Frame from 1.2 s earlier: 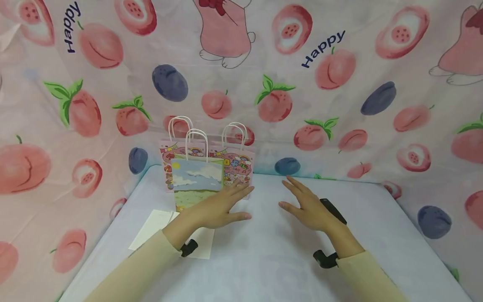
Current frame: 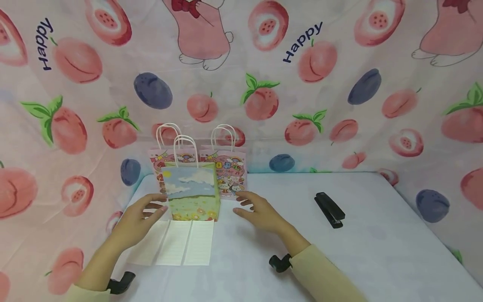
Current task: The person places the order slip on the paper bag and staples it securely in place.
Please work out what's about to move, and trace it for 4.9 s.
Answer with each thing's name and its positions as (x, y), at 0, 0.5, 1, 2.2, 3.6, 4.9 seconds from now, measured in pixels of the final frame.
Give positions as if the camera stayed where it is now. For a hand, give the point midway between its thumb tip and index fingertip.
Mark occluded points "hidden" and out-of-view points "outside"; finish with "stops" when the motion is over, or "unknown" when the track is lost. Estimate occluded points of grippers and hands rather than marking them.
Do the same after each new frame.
landscape-print paper bag: (192, 193) (192, 193) (190, 194) (236, 194) (249, 202) (250, 201)
left hand: (169, 202) (160, 195) (171, 196) (216, 198) (232, 178) (211, 219)
right hand: (235, 200) (213, 200) (210, 199) (258, 201) (272, 180) (272, 182)

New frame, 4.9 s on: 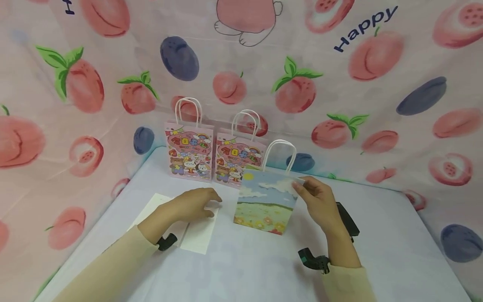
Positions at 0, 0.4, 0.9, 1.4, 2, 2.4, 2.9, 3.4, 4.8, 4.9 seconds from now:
landscape-print paper bag: (266, 201) (267, 202) (267, 204) (267, 204) (268, 205) (268, 205) (265, 208) (269, 212) (280, 210) (280, 210)
white order slip: (199, 231) (199, 231) (201, 235) (219, 219) (250, 193) (253, 190) (257, 196) (268, 204) (283, 200) (283, 200)
left hand: (220, 208) (216, 217) (220, 214) (236, 203) (262, 180) (266, 170) (269, 180) (275, 187) (278, 194) (277, 194)
right hand: (293, 184) (292, 184) (293, 185) (293, 185) (293, 186) (294, 187) (290, 190) (283, 190) (294, 187) (294, 187)

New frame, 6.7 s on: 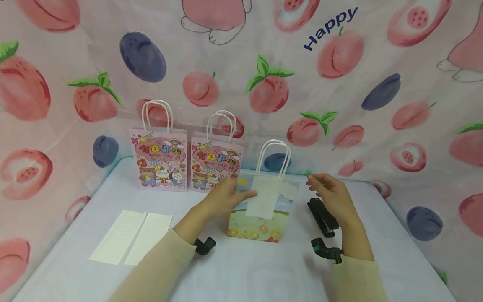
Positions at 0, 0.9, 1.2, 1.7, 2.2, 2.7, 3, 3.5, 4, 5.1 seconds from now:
white order slip: (263, 198) (261, 197) (261, 198) (262, 197) (262, 197) (263, 199) (265, 199) (268, 202) (268, 205) (271, 206)
black stapler: (323, 216) (323, 217) (323, 217) (319, 203) (327, 170) (331, 164) (316, 172) (295, 172) (288, 173) (285, 173)
left hand: (253, 196) (256, 193) (256, 193) (257, 192) (258, 192) (259, 193) (257, 198) (264, 195) (265, 197) (266, 201)
right hand: (309, 176) (326, 206) (325, 208) (318, 197) (329, 166) (329, 164) (314, 174) (296, 174) (289, 171) (284, 175)

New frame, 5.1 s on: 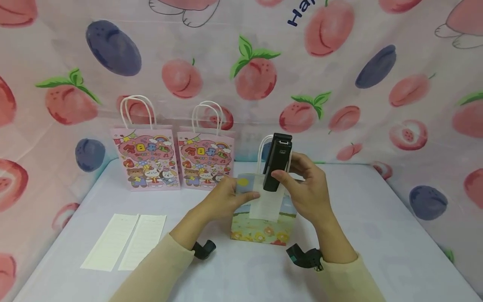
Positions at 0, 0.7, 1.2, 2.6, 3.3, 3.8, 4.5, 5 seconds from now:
black stapler: (277, 162) (284, 163) (275, 165) (281, 147) (307, 158) hidden (415, 195) (377, 235)
left hand: (260, 193) (257, 193) (266, 181) (262, 180) (259, 183) (260, 187) (256, 190) (254, 193)
right hand: (276, 165) (275, 165) (274, 166) (263, 175) (270, 170) (294, 158) (332, 153) (320, 187)

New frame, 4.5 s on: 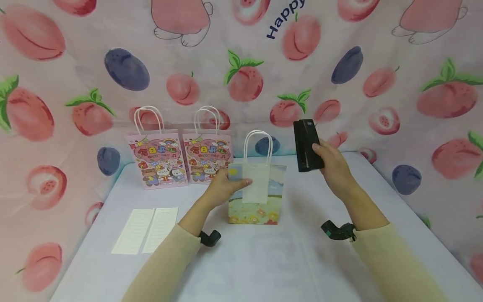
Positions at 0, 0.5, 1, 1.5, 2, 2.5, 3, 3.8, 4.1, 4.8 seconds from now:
landscape-print paper bag: (256, 195) (254, 194) (254, 193) (254, 193) (254, 193) (254, 193) (254, 193) (262, 179) (268, 169) (276, 156)
white order slip: (256, 184) (254, 184) (254, 184) (254, 184) (254, 184) (254, 184) (254, 184) (262, 169) (268, 159) (276, 147)
black stapler: (308, 145) (309, 177) (310, 200) (313, 204) (315, 203) (310, 201) stops
left hand: (252, 178) (250, 180) (248, 181) (241, 183) (233, 189) (230, 194) (232, 204) (240, 190) (245, 179) (256, 169)
right hand: (310, 140) (305, 171) (311, 196) (315, 201) (316, 202) (297, 197) (280, 202) (286, 189) (291, 178) (297, 165)

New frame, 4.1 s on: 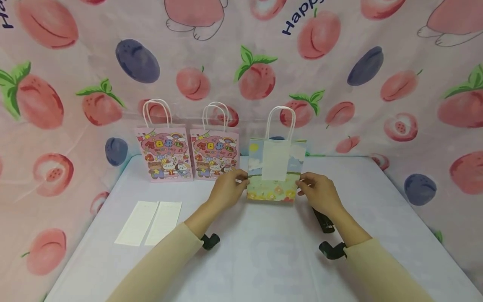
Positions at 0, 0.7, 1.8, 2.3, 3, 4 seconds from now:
landscape-print paper bag: (275, 170) (284, 158) (287, 155) stops
white order slip: (275, 160) (285, 148) (289, 147) stops
left hand: (251, 179) (263, 169) (269, 169) (269, 171) (250, 181) (198, 163)
right hand: (298, 181) (305, 168) (308, 163) (308, 164) (296, 163) (245, 165)

